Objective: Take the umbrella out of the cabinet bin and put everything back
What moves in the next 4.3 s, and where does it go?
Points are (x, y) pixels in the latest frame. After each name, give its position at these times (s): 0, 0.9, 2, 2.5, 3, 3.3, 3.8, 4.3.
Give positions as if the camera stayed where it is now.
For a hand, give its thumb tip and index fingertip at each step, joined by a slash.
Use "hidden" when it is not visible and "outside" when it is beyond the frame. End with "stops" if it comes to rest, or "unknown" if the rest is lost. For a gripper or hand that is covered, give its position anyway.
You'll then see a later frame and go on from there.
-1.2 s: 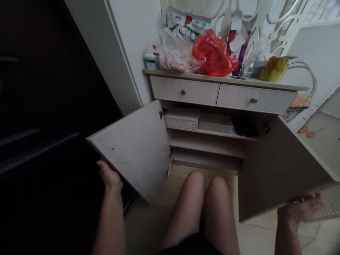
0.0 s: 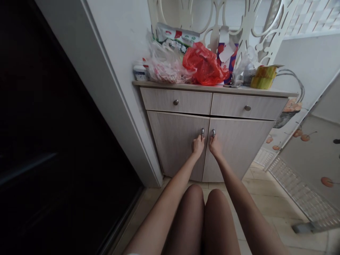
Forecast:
left light-wood cabinet door: (180, 145) (180, 142) (178, 144) (178, 143) (177, 146) (170, 151) (129, 166) (121, 161)
right light-wood cabinet door: (236, 149) (238, 147) (238, 150) (237, 149) (240, 155) (251, 160) (271, 168) (293, 177)
left hand: (203, 138)/(203, 139) (203, 137)/(205, 137) (199, 123)/(203, 140) (205, 128)/(203, 132) (197, 145)/(197, 146) (177, 158)/(177, 159) (111, 173)/(107, 176) (141, 161)/(139, 152)

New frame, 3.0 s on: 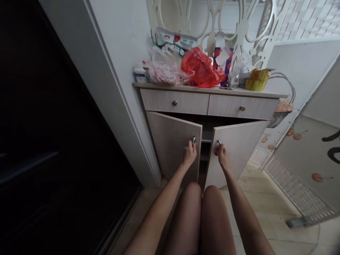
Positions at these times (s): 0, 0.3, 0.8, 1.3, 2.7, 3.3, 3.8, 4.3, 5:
left light-wood cabinet door: (175, 145) (169, 149) (130, 164) (122, 159) stops
right light-wood cabinet door: (235, 152) (245, 156) (263, 163) (282, 171) stops
clear plastic bin: hidden (209, 130) (209, 130) (209, 130) (207, 186) (208, 186) (208, 186) (209, 187) (208, 185)
black folded umbrella with strap: hidden hidden (231, 131) (231, 131) (231, 131) (231, 131) (229, 136) (207, 179) (208, 173)
left hand: (195, 143)/(195, 145) (176, 156)/(176, 157) (113, 170)/(108, 173) (142, 159)/(139, 150) (182, 196)/(185, 190) (182, 190)/(183, 182) stops
right hand: (222, 144)/(216, 152) (251, 166)/(241, 173) unknown

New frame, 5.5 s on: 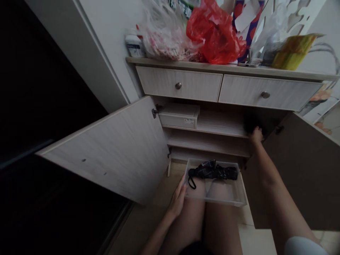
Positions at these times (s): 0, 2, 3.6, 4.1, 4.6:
white plastic storage box shell: (179, 115) (179, 115) (179, 116) (187, 119) (189, 120)
dark patterned folded umbrella: hidden (255, 126) hidden (213, 193) (213, 193)
left hand: (184, 184)/(186, 174) (184, 184)/(185, 174) (192, 124)/(191, 117) (200, 121)/(200, 116) (171, 116)/(172, 121)

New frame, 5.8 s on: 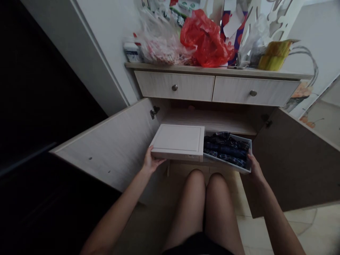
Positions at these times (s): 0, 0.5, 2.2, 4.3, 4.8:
white plastic storage box shell: (178, 142) (179, 142) (206, 122) (205, 112) (205, 112)
left hand: (154, 147)/(157, 145) (154, 148)/(157, 146) (186, 120)/(185, 124) (177, 132)/(177, 131) (78, 165)/(91, 157)
right hand: (247, 153)/(243, 148) (251, 156)/(249, 150) (233, 115)/(224, 117) (236, 135)/(238, 130) unknown

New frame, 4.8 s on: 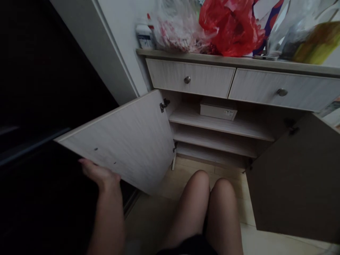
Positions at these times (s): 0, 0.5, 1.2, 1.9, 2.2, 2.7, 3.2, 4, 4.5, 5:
left light-wood cabinet door: (130, 142) (167, 146) (189, 129) (190, 125) (190, 125) (189, 125) (189, 127) (189, 127) (190, 127) (186, 133)
right light-wood cabinet door: (297, 181) (287, 168) (255, 141) (257, 136) (257, 136) (257, 137) (259, 140) (259, 140) (259, 138) (259, 146)
left hand: (83, 155)/(97, 148) (158, 160)/(156, 157) (215, 127)/(214, 130) (217, 122)/(217, 124) (217, 121)/(216, 123) (216, 123)/(217, 122) (208, 123)/(209, 123) (209, 128)/(210, 119) (219, 121)/(218, 120) (205, 140)/(204, 141)

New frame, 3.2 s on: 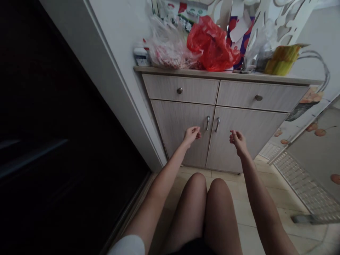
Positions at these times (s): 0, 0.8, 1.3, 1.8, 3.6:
left light-wood cabinet door: (183, 131) (183, 131) (185, 132) (181, 138) (117, 152)
right light-wood cabinet door: (245, 138) (245, 138) (247, 138) (247, 145) (282, 166)
left hand: (201, 127)/(201, 127) (202, 132)/(202, 123) (211, 125)/(209, 124) (199, 143)/(198, 144) (206, 121)/(206, 112)
right hand: (233, 129)/(230, 132) (225, 133)/(226, 122) (216, 124)/(217, 124) (227, 144)/(225, 144) unknown

